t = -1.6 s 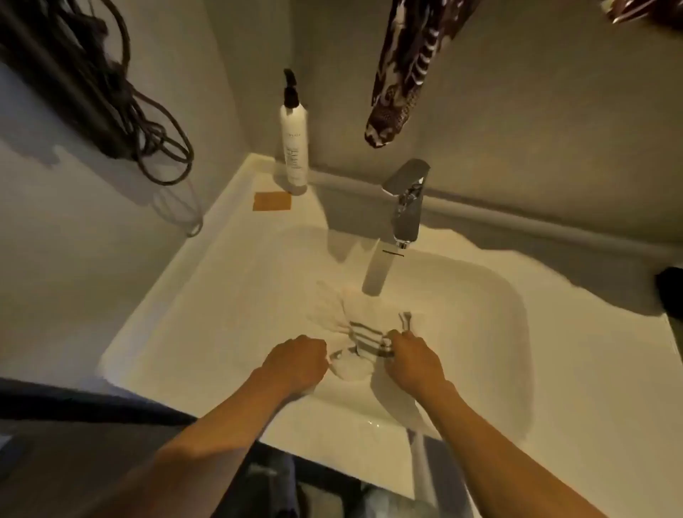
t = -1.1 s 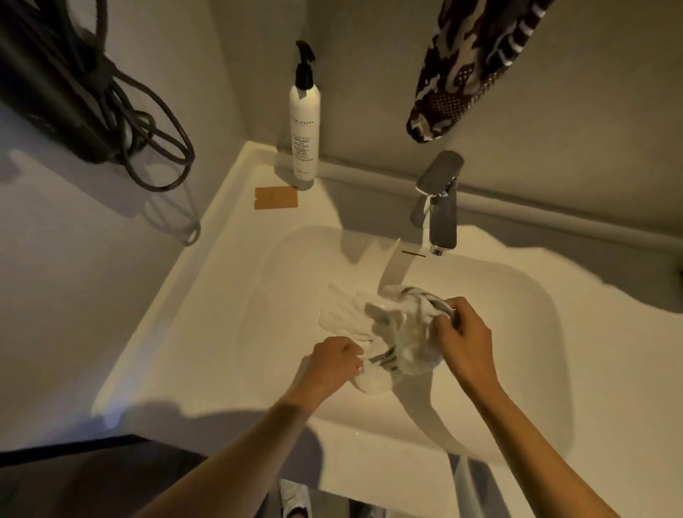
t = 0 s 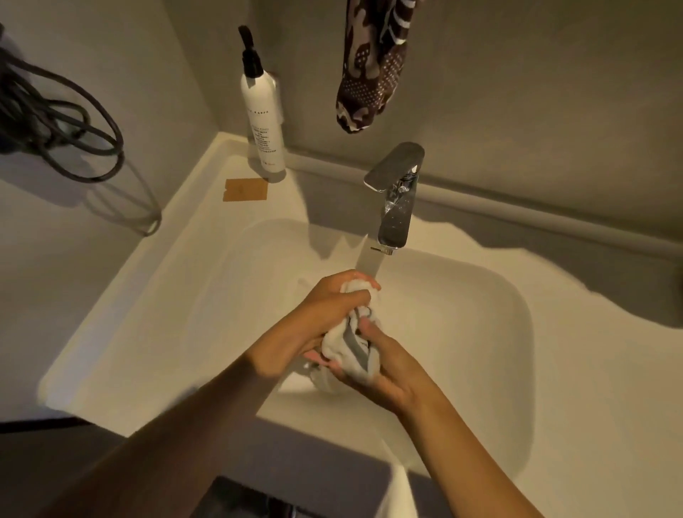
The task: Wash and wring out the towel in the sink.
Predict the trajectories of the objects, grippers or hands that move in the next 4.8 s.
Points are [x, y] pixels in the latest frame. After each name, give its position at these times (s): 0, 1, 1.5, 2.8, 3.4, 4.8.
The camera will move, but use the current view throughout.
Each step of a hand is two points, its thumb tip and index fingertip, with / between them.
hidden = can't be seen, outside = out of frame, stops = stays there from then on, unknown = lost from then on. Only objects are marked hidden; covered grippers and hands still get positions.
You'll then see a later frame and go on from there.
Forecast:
white towel with grey stripes: [352, 340] [353, 352] [346, 358] [356, 343] [396, 292] [432, 191]
left hand: [364, 300]/[379, 290] [352, 336]/[355, 339] [369, 327]/[361, 331] [373, 303]/[367, 318] [355, 215]/[363, 240] unknown
right hand: [350, 318]/[331, 316] [327, 368]/[333, 361] [318, 391]/[329, 368] [337, 361]/[363, 342] [444, 327]/[406, 311] [438, 195]/[426, 192]

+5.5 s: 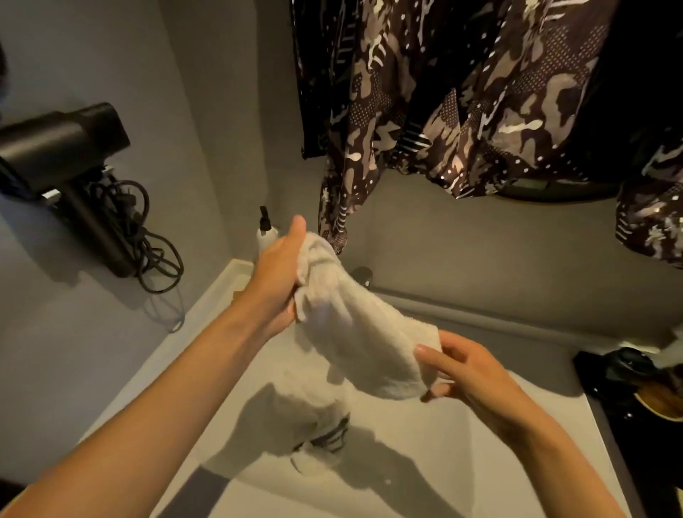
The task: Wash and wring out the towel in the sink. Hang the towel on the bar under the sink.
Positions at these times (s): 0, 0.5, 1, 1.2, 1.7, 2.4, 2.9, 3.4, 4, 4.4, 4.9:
white towel with grey stripes: [357, 326] [366, 364] [373, 397] [370, 365] [364, 372] [403, 320] [424, 299] [409, 423] outside outside outside

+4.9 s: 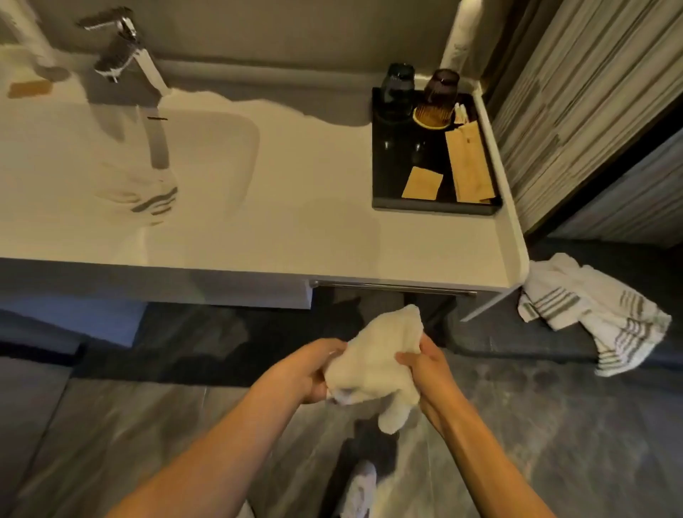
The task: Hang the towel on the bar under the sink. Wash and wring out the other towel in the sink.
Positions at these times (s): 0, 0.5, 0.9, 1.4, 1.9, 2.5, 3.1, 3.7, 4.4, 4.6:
white towel with grey stripes: [379, 363] [370, 354] [359, 314] [366, 302] [365, 304] [363, 309] [356, 300] hidden hidden hidden
white towel with grey stripes: [142, 194] [142, 194] [142, 194] [142, 194] [142, 194] [142, 194] [142, 194] [142, 194] [85, 160] [29, 95]
left hand: [351, 355]/[351, 359] [354, 357]/[351, 335] [337, 307]/[334, 302] [330, 288]/[337, 291] [339, 290]/[337, 289] [349, 289]/[342, 305] [334, 352]/[339, 314] [59, 202]/[77, 218] [65, 195]/[80, 190] [76, 163]/[76, 150]

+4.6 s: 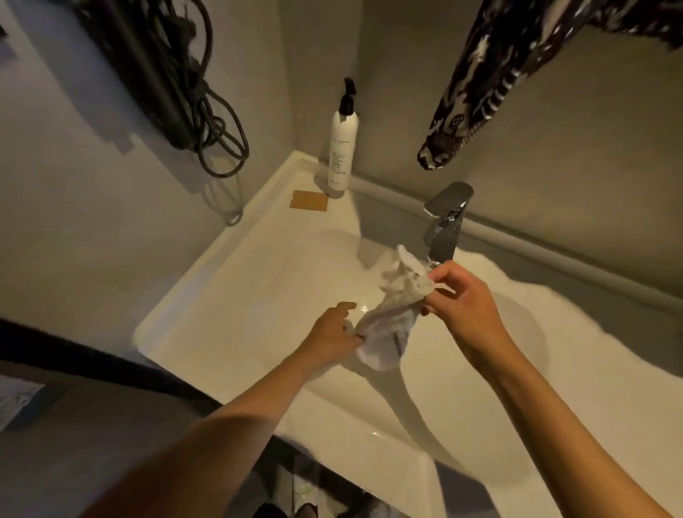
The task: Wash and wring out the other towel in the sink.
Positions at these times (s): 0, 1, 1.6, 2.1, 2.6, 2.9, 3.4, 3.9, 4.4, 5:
white towel with grey stripes: [393, 310] [402, 323] [406, 309] [389, 321] [370, 373] [392, 351] [411, 322] [404, 321] [370, 353] [362, 372]
left hand: [368, 341]/[358, 308] [418, 282]/[427, 306] [437, 289]/[433, 281] [405, 304]/[409, 305] [388, 350]/[385, 352] [408, 317]/[408, 311] [448, 269]/[424, 284] [431, 277]/[420, 291] [377, 324]/[382, 337] [370, 333]/[374, 337]
right hand: [414, 293]/[420, 293] [415, 311]/[386, 317] [387, 315]/[383, 304] [367, 327]/[370, 326] [355, 374]/[375, 366] [410, 341]/[389, 346] unknown

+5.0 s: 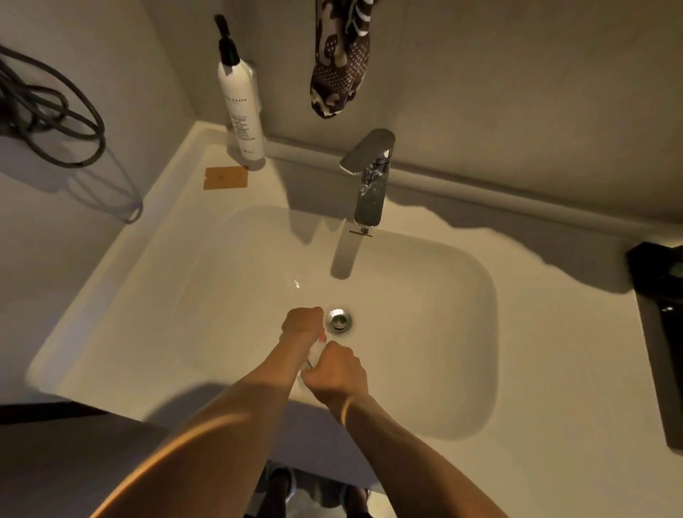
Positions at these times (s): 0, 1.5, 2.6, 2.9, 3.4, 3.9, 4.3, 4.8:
white towel with grey stripes: [314, 354] hidden outside [396, 138] [388, 234] [411, 200] [442, 172] [456, 61]

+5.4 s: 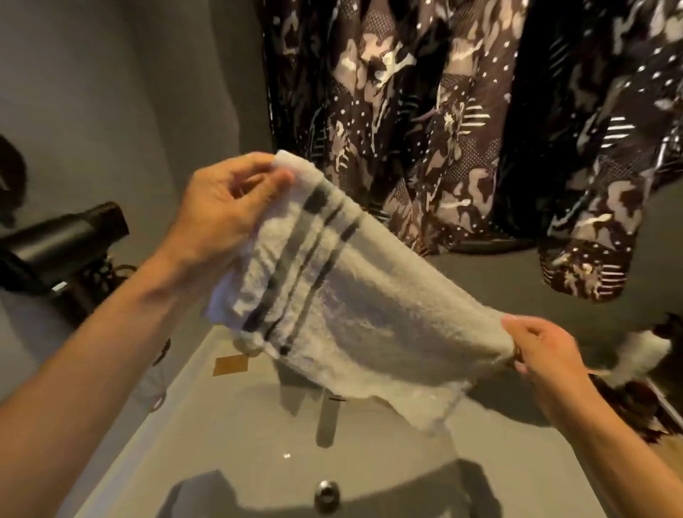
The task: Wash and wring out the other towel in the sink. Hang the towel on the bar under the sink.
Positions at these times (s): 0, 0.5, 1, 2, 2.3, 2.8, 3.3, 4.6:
white towel with grey stripes: [357, 304] [410, 387] outside outside outside outside outside outside
left hand: [290, 177]/[302, 176] [437, 247]/[431, 242] [418, 494]/outside outside outside outside outside outside
right hand: [503, 316]/[492, 324] [413, 368]/[404, 353] [543, 481]/[494, 460] outside outside outside outside outside

